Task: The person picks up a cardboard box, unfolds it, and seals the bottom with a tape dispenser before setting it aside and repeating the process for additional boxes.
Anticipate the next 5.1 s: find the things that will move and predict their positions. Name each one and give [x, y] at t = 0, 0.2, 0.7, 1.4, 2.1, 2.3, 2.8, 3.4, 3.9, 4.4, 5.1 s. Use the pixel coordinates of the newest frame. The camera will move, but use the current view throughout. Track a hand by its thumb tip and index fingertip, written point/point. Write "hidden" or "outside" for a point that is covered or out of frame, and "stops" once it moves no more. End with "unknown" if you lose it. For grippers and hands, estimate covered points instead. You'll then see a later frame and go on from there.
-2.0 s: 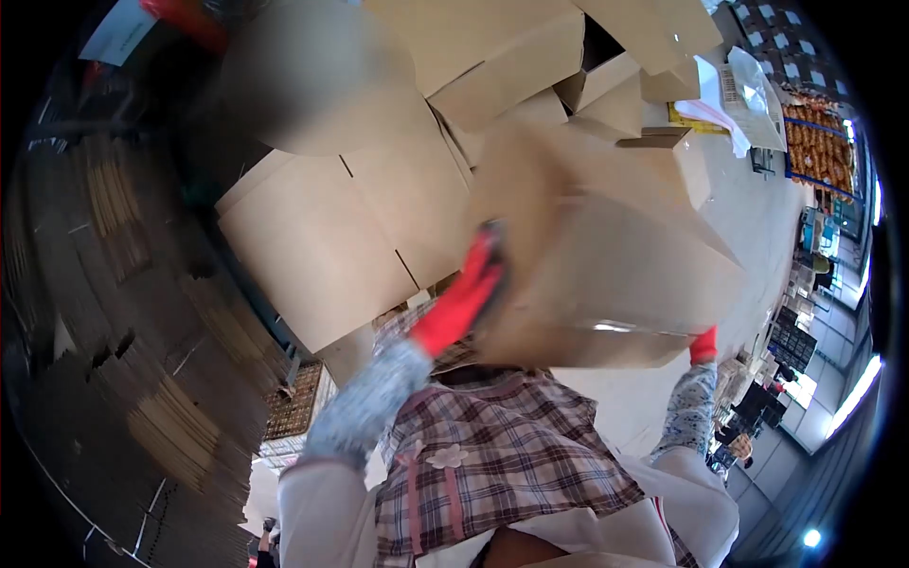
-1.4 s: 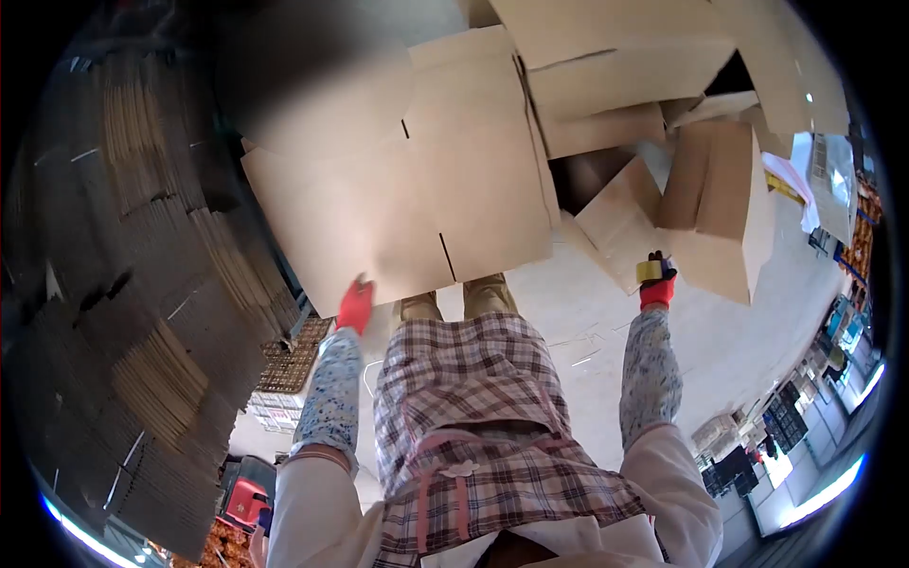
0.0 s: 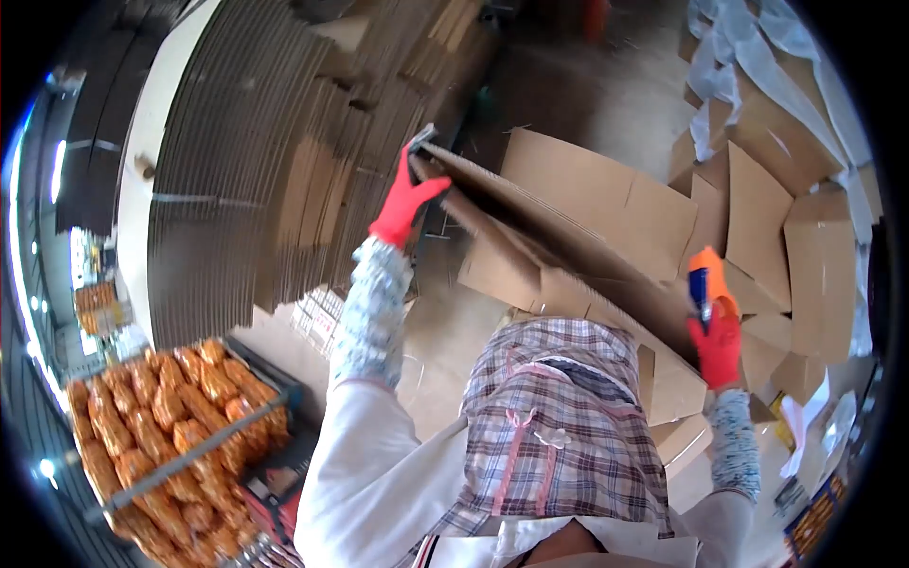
orange and blue tape dispenser: [707, 284] [702, 201] [611, 134] [488, 69] [432, 93] [466, 73] [551, 2] [428, 24] [390, 99] [405, 96] [553, 127]
brown cardboard box: [554, 256] [499, 217] [464, 138] [486, 116] [451, 106] [449, 105] [451, 113] [453, 108] [392, 31] [392, 31] [447, 61]
left hand: [447, 182]/[429, 136] [378, 169]/[406, 119] [336, 115]/[329, 87] [400, 119]/[413, 75] [364, 159]/[365, 157] [343, 161]/[349, 147] [332, 87]/[344, 82] [368, 83]/[354, 93] [324, 57]/[330, 45] [298, 98]/[296, 103] [363, 111]/[356, 114]
right hand: [692, 319]/[716, 299] [669, 216]/[684, 217] [560, 115]/[583, 138] [502, 126]/[519, 107] [446, 136]/[466, 120] [464, 109]/[480, 96] [529, 45]/[545, 14] [432, 59]/[448, 40] [422, 102]/[405, 90] [423, 95]/[432, 85] [570, 122]/[563, 131]

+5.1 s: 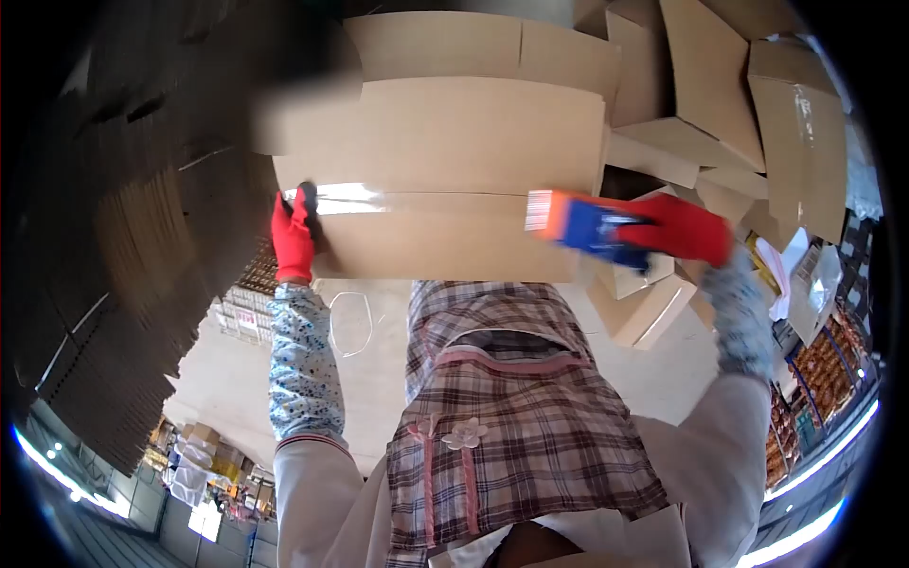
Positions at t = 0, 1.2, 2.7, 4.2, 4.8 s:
orange and blue tape dispenser: [589, 227] [645, 401] [646, 241] [747, 241] [465, 193]
brown cardboard box: [447, 185] [697, 295] [722, 255] stops
brown cardboard box: [476, 45] [476, 45] [473, 159] [471, 232] [468, 244]
left hand: [301, 192]/[289, 186] [682, 272]/[687, 239] [190, 84]/[143, 92] [417, 240]/[380, 182] [361, 360]/[316, 325]
right hand: [617, 239]/[596, 220] [664, 400]/[661, 385] [632, 313]/[643, 236] [696, 288]/[714, 256] [480, 242]/[491, 222]

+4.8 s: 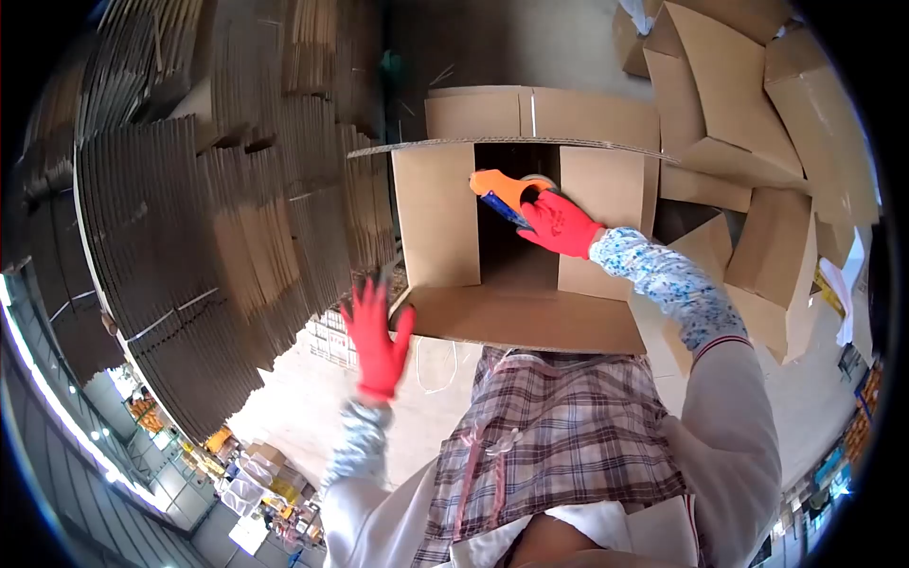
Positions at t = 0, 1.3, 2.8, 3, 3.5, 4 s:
orange and blue tape dispenser: [508, 195] [454, 249] [669, 261] [642, 265] [653, 228] [662, 184]
brown cardboard box: [518, 241] [476, 185] [518, 228] [519, 227] [498, 158] [502, 235]
left hand: [421, 313]/[389, 279] [333, 216]/[348, 179] [409, 217]/[394, 212] [410, 216]/[393, 211] [350, 262]/[376, 235] [427, 289]/[416, 283]
right hand: [524, 233]/[531, 217] [493, 255]/[471, 241] [684, 258]/[686, 261] [644, 238]/[641, 220] [680, 212]/[664, 188] [650, 180]/[656, 151]

